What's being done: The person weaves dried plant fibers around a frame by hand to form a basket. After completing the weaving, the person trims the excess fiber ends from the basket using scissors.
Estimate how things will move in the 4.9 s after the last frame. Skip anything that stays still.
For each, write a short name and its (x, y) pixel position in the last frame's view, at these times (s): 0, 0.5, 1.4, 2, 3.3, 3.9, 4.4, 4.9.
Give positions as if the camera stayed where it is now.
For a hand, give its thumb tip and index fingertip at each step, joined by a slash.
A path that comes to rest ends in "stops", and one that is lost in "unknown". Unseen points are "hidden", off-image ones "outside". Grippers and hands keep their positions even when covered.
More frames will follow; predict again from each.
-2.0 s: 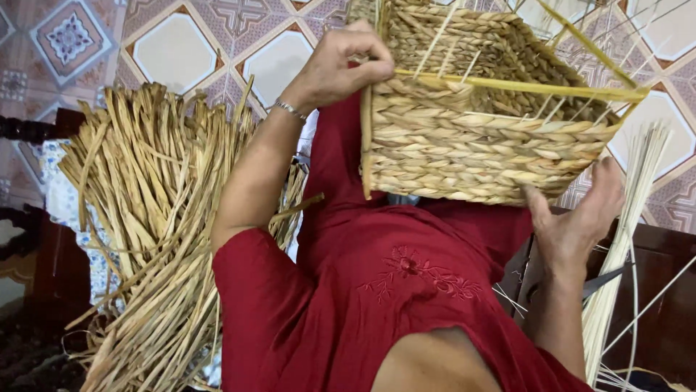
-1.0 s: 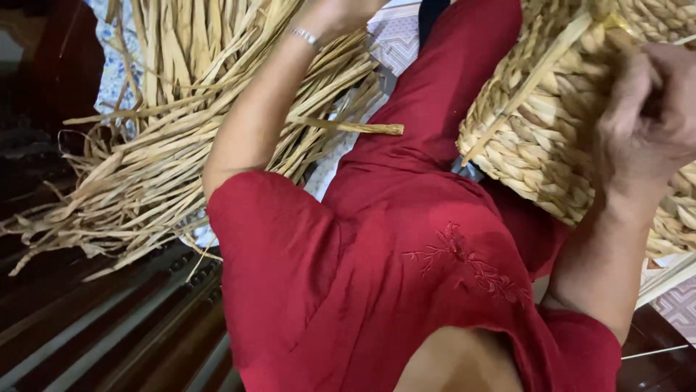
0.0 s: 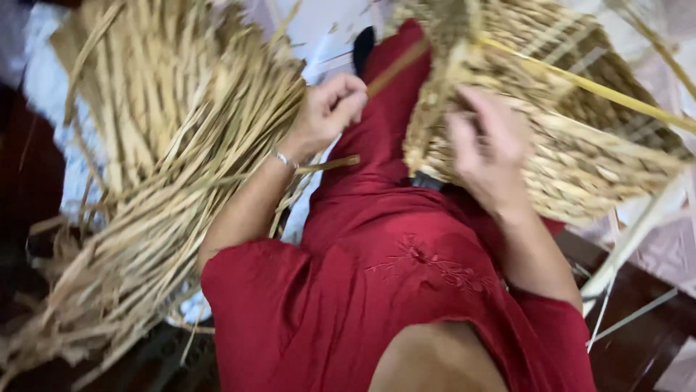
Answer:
woven rectangular basket: (544, 103) (589, 112) (591, 109) (595, 106) (611, 114) (598, 110) (612, 115) (606, 112)
long tapered dried fiber strand: (386, 74) (488, 124) (480, 198) (492, 199) (534, 211) (526, 211) (627, 147) (622, 152)
short flat dried fiber strand: (439, 105) (444, 106) (453, 141) (600, 68) (596, 85) (566, 100) (590, 94) (587, 79)
left hand: (356, 93)/(360, 93) (407, 109)/(402, 102) (476, 78)/(484, 64) (509, 64)/(527, 40) (519, 78)/(508, 79) (539, 33)/(549, 9) (529, 64)/(572, 49) (560, 79)/(557, 65)
right hand: (474, 112)/(475, 93) (548, 132)/(532, 126) (529, 70)/(539, 73) (566, 85)/(562, 73) (578, 71)/(583, 77) (563, 115)/(553, 129) (627, 103)/(636, 110) (642, 71)/(642, 82)

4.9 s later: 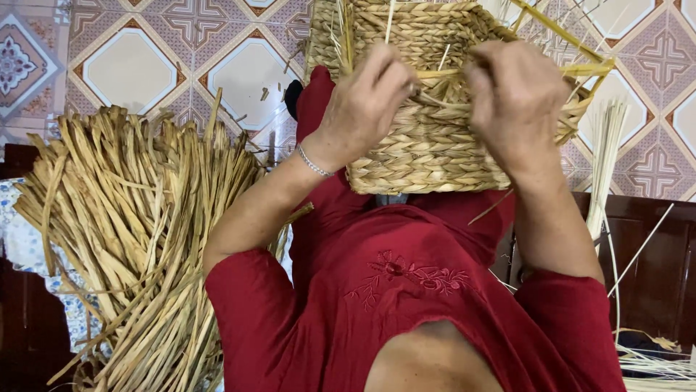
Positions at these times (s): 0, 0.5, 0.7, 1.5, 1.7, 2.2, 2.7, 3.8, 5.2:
woven rectangular basket: (462, 96) (465, 97) (469, 97) (468, 108) (479, 107) (476, 106) stops
long tapered dried fiber strand: (495, 120) (464, 129) (466, 138) (489, 134) (514, 121) (521, 127) (521, 129) (524, 131) (493, 128)
left hand: (415, 85)/(406, 76) (399, 77)/(395, 84) (411, 61)/(405, 56) (412, 71)/(407, 80) (425, 80)/(426, 78) (411, 105)/(428, 103) (417, 79)/(424, 82) (418, 73)/(422, 76) (423, 98)/(428, 84)
right hand: (474, 56)/(479, 64) (439, 94)/(456, 102) (449, 101)/(463, 109) (482, 133)/(493, 130) (462, 125)/(475, 117) (456, 99)/(468, 89) (434, 120)/(437, 95) (444, 116)/(468, 104) (471, 106)/(480, 114)

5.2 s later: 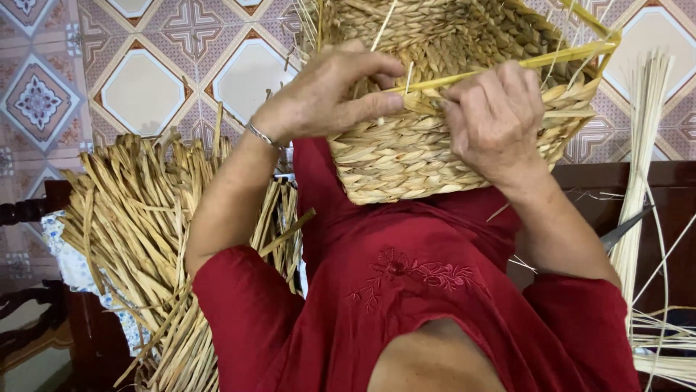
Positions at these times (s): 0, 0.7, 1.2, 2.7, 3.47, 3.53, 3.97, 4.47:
woven rectangular basket: (451, 93) (448, 97) (445, 96) (436, 93) (439, 94) (441, 94) (443, 98) (437, 95)
long tapered dried fiber strand: (478, 109) (481, 113) (483, 101) (438, 114) (471, 112) (472, 96) (490, 72) (453, 46)
left hand: (394, 91)/(400, 73) (406, 98)/(380, 73) (418, 114)/(423, 96) (363, 98)/(378, 78) (383, 90)/(385, 79) (383, 92)/(387, 82) (416, 93)/(403, 56) (419, 90)/(416, 73)
right hand: (452, 89)/(463, 96) (450, 95)/(465, 101) (454, 85)/(444, 76) (401, 104)/(391, 88) (433, 120)/(449, 111) (445, 104)/(458, 100) (448, 61)/(478, 64) (464, 15)/outside

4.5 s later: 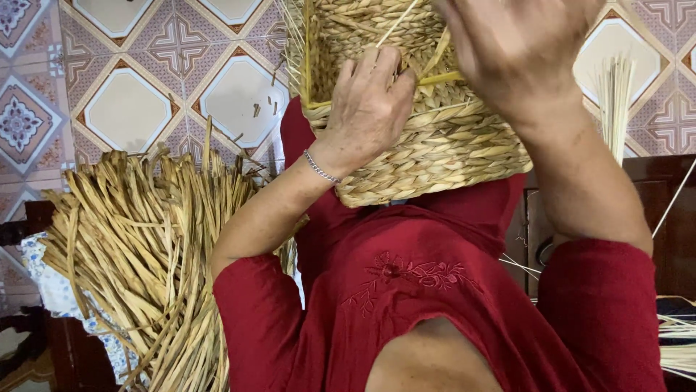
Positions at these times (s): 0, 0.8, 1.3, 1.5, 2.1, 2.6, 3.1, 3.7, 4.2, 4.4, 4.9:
long tapered dried fiber strand: (444, 46) (425, 103) (428, 139) (440, 163) (547, 133) (462, 61) (441, 107) (459, 129) (487, 39) (452, 35) (428, 99)
left hand: (412, 92)/(409, 75) (398, 88)/(402, 83) (407, 102)/(418, 61) (405, 101)/(415, 61) (417, 90)/(412, 80) (403, 92)/(409, 82) (407, 95)/(419, 46) (415, 91)/(421, 59) (419, 98)/(430, 76) (420, 89)/(430, 69) (415, 89)/(410, 95)
right hand: (453, 16)/outside (415, 116)/(421, 112) (420, 145)/(434, 148) (403, 179)/(422, 185) outside/(607, 25) (442, 111)/(440, 105) (437, 106)/(439, 111) (465, 145)/(478, 138) (631, 83)/(571, 90) (635, 79)/(544, 29) (429, 117)/(434, 116)

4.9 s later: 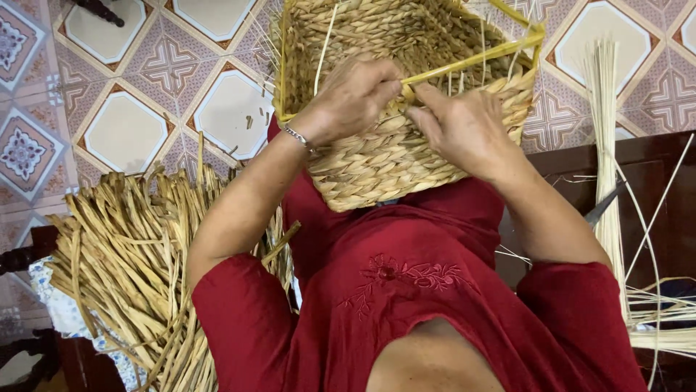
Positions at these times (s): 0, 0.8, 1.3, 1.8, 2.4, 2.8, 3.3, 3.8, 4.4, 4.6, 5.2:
woven rectangular basket: (406, 96) (400, 97) (402, 101) (398, 102) (399, 100) (398, 101) (396, 103) (396, 98) (396, 102) (394, 104) (391, 107)
long tapered dried fiber strand: (411, 94) (434, 121) (456, 29) (445, 35) (426, 94) (450, 115) (520, 81) (420, 86) (425, 98) (427, 108) (494, 53)
left hand: (396, 85)/(393, 91) (392, 90)/(389, 74) (394, 85)/(410, 66) (395, 77)/(402, 75) (402, 96)/(414, 64) (405, 80)/(403, 69) (399, 84)/(412, 60) (400, 81)/(400, 93) (408, 84)/(406, 78) (406, 82)/(401, 79) (406, 86)/(409, 77)
right hand: (413, 112)/(419, 110) (437, 145)/(451, 147) outside/(499, 6) (468, 59)/(446, 72) (427, 102)/(438, 97) (472, 143)/(479, 147) (560, 8)/(468, 8) (421, 104)/(428, 94) (425, 109)/(433, 105) (425, 115)/(439, 113) (569, 40)/(543, 78)

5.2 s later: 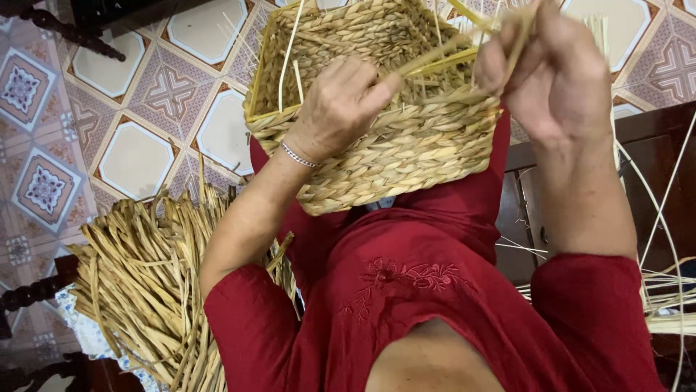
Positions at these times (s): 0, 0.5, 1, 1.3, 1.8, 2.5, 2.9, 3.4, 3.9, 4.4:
woven rectangular basket: (375, 106) (371, 105) (371, 106) (369, 103) (370, 107) (366, 106) (362, 108) (357, 105) stops
long tapered dried fiber strand: (468, 41) (407, 66) (386, 94) (390, 88) (398, 89) (420, 25) (405, 46) (379, 95) (378, 89) (380, 87)
left hand: (388, 83)/(390, 74) (381, 77)/(389, 64) (374, 82)/(372, 98) (370, 86)/(381, 74) (384, 86)/(385, 77) (385, 81)/(387, 66) (381, 77)/(382, 64) (366, 107)/(368, 98) (376, 87)/(380, 70) (371, 71)/(371, 69)
right hand: (542, 20)/(520, 61) (427, 44)/(400, 62) (389, 103)/(398, 107) (403, 94)/(410, 102) (405, 103)/(414, 90) outside/(477, 10) (419, 7)/(392, 16) (419, 85)/(417, 88) (443, 72)/(441, 73) (373, 100)/(389, 85)

